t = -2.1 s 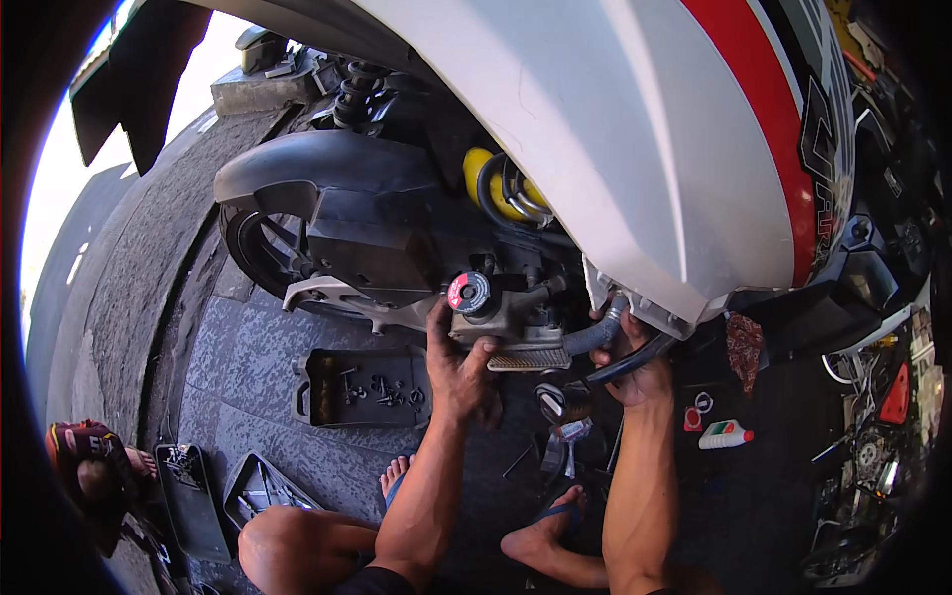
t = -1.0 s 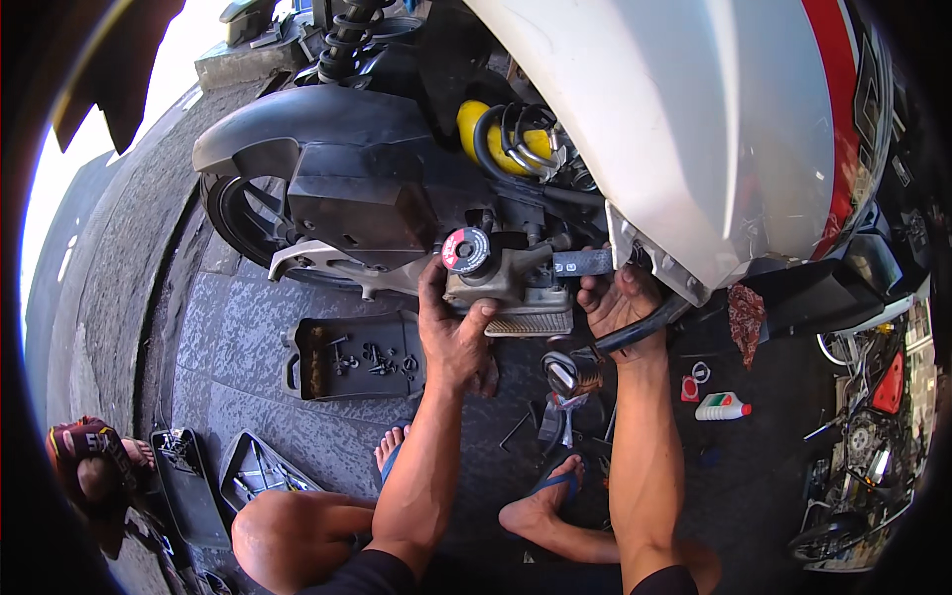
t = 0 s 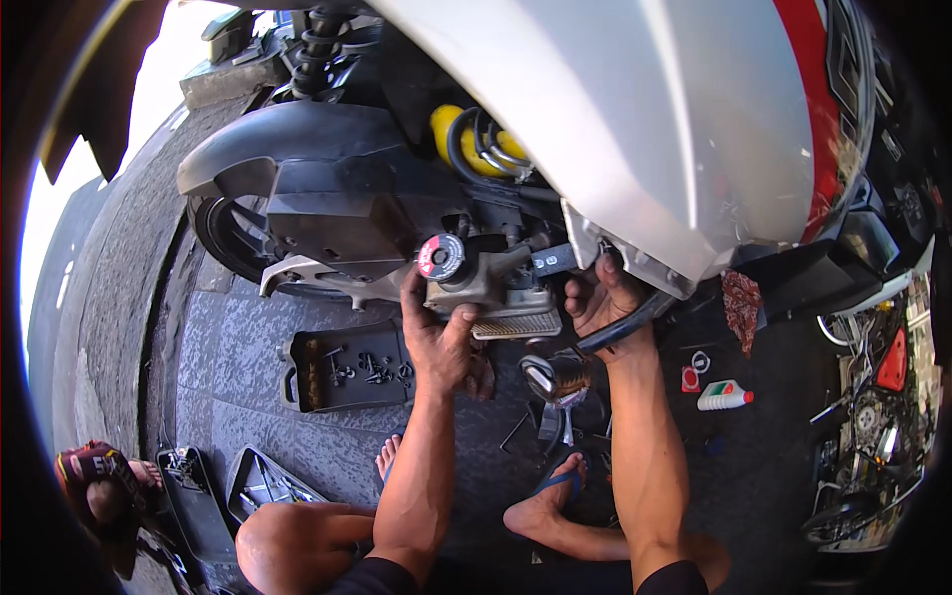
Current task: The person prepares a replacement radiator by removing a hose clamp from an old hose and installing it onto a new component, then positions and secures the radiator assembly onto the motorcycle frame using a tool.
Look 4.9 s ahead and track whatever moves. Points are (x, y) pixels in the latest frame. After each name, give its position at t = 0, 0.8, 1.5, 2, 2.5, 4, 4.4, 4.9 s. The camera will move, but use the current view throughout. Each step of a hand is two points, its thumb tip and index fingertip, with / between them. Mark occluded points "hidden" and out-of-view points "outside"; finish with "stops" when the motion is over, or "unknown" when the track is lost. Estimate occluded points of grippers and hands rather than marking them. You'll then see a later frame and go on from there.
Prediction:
curved rubber coolant hose: (559, 259) (566, 261) (544, 257) (543, 256) (554, 258) (594, 295) (591, 280) (592, 278)
left hand: (475, 306)/(425, 262) (474, 306)/(425, 263) (456, 301)/(409, 261) (458, 303)/(412, 260) (463, 305)/(414, 262) (474, 308)/(427, 264) (484, 309)/(433, 263) (484, 307)/(434, 261)
right hand: (607, 262)/(590, 241) (607, 267)/(592, 245) (591, 266)/(577, 247) (590, 267)/(577, 246) (592, 271)/(577, 247) (645, 295)/(611, 247) (625, 287)/(614, 243) (618, 290)/(612, 248)

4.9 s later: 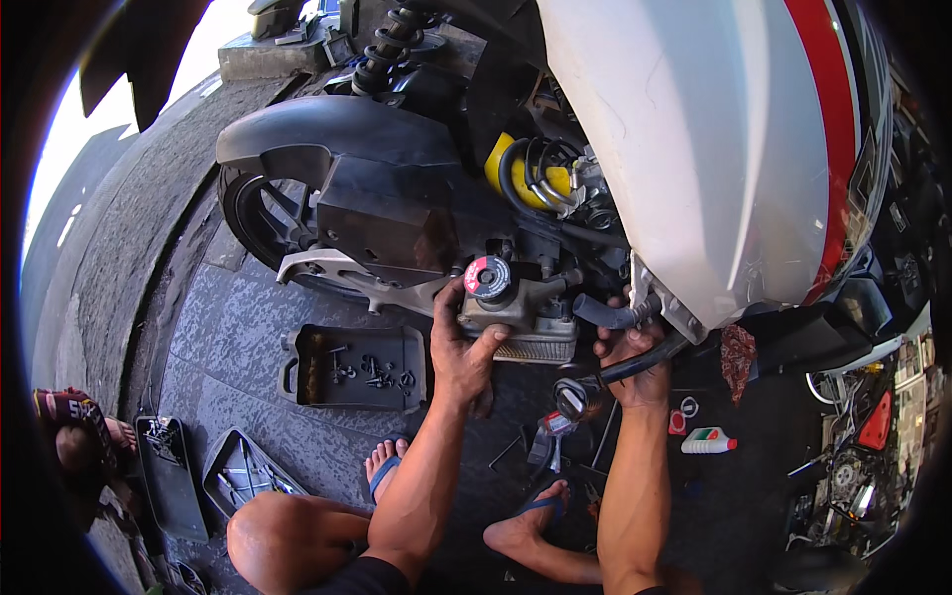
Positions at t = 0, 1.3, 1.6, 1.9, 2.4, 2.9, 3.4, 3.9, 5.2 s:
curved rubber coolant hose: (610, 315) (640, 369) (635, 333) (627, 345) (637, 331) (603, 328) (580, 308) stops
right hand: (633, 330)/(631, 290) (633, 381)/(646, 352) (612, 342)/(624, 315) (650, 345)/(631, 311) (650, 330)/(650, 308) (636, 309)/(627, 287) (620, 295)/(617, 278) (611, 299)/(608, 274) (612, 295)/(607, 272)

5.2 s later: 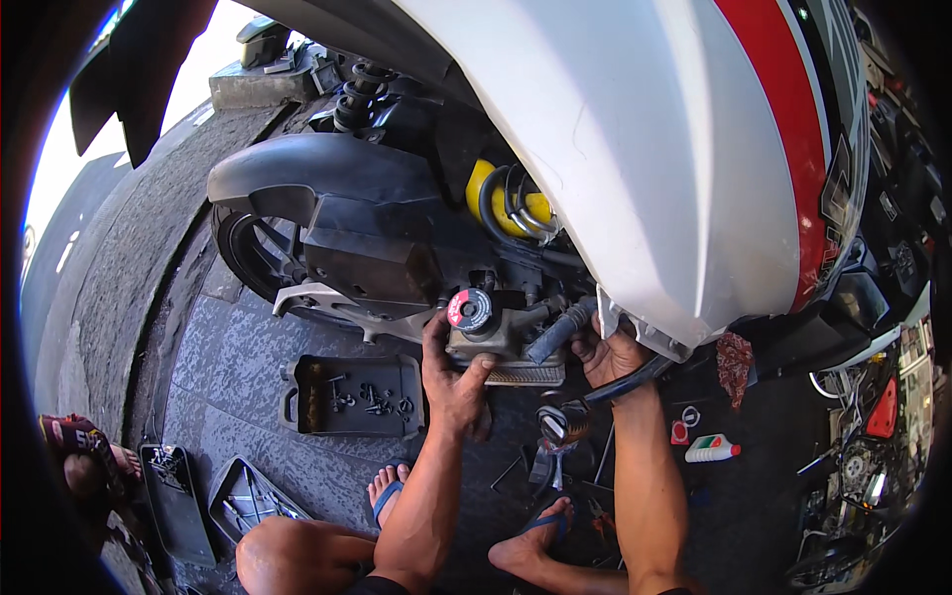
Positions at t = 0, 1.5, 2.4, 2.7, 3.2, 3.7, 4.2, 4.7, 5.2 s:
small metal radiator with cap: (503, 342) (517, 334) (469, 383) (527, 456) (631, 501) (641, 494) stops
curved rubber coolant hose: (562, 329) (556, 334) (417, 302) (426, 403) (484, 474) (490, 483) (523, 477) (533, 489) (526, 489)
left hand: (497, 358)/(450, 310) (535, 351)/(526, 323) (390, 354)/(418, 342) (404, 431)/(419, 436) (460, 490)/(446, 481) (459, 498)/(454, 494) (492, 496)/(494, 495) (494, 478)/(485, 476) (429, 494)/(419, 483)
right hand: (599, 316)/(594, 293) (587, 357)/(594, 319) (503, 412)/(529, 360) (554, 464)/(565, 424) (650, 488)/(660, 475) (658, 481)/(663, 474) (694, 454)/(694, 437) (529, 463)/(517, 435) (392, 500)/(392, 491)

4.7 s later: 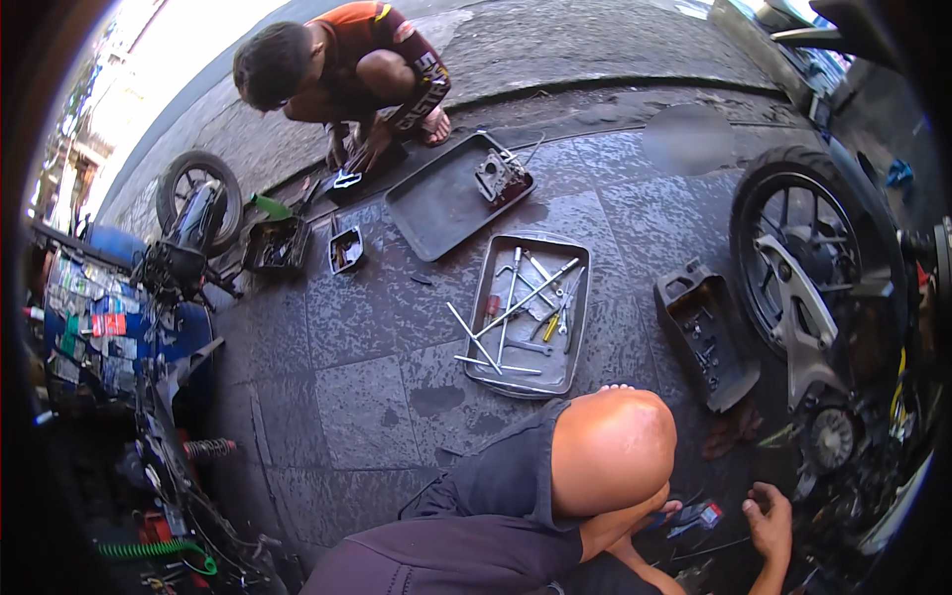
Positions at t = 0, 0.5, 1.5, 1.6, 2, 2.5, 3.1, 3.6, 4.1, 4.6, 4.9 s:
curved rubber coolant hose: (665, 515) (662, 510) (657, 500) (673, 481) (670, 446) (678, 423) (659, 456) (638, 464) (638, 481) hidden hidden
left hand: (666, 481)/(658, 471) (645, 440)/(644, 425) (651, 482)/(635, 481) (663, 466)/(644, 466) (660, 430)/(646, 436) (666, 415)/(659, 419) (654, 437)/(640, 441) (643, 457)/(628, 450) (635, 466)/(624, 458) (645, 477)/(631, 468) (646, 462)/(628, 460)
right hand: (747, 508)/(757, 487) (660, 422)/(661, 416) (724, 528)/(725, 527) (718, 539)/(720, 537) (684, 571)/(688, 569) outside (554, 575)/(552, 579) (581, 590)/(585, 594) (645, 558)/(655, 560) (646, 561)/(655, 561) (627, 560)/(635, 560)

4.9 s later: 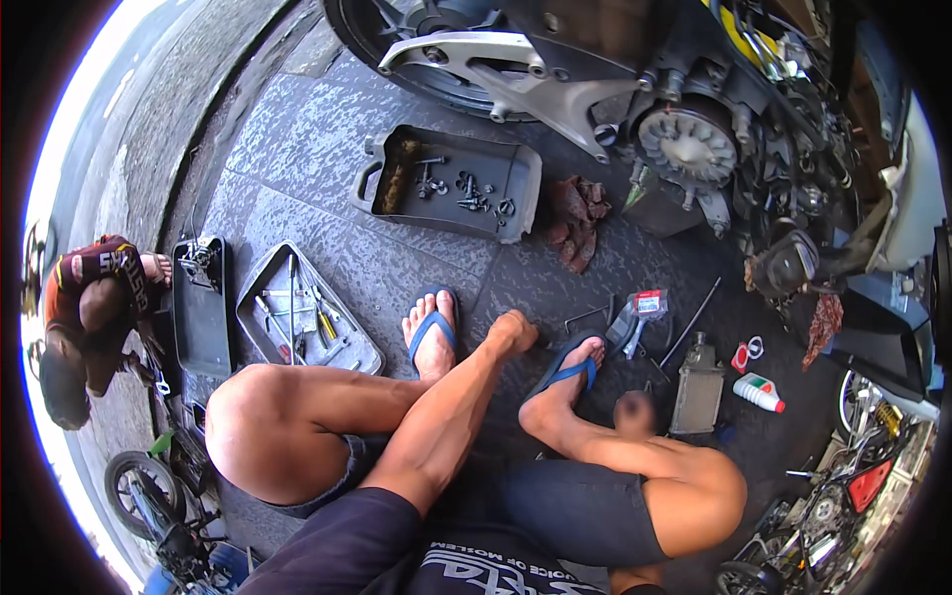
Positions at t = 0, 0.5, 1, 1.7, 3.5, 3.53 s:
slim metal hand tool: (332, 314) (332, 314) (332, 314) (332, 314) (298, 348) (305, 349)
left hand: (531, 323)/(517, 334) (532, 334)/(528, 337) (528, 303)/(519, 296) (319, 357)/(294, 354) (324, 363)/(313, 350) (350, 346)/(340, 332)
right hand: (619, 403)/(627, 394) (630, 387)/(636, 379) (696, 362)/(702, 349) (679, 351)/(684, 336) stops

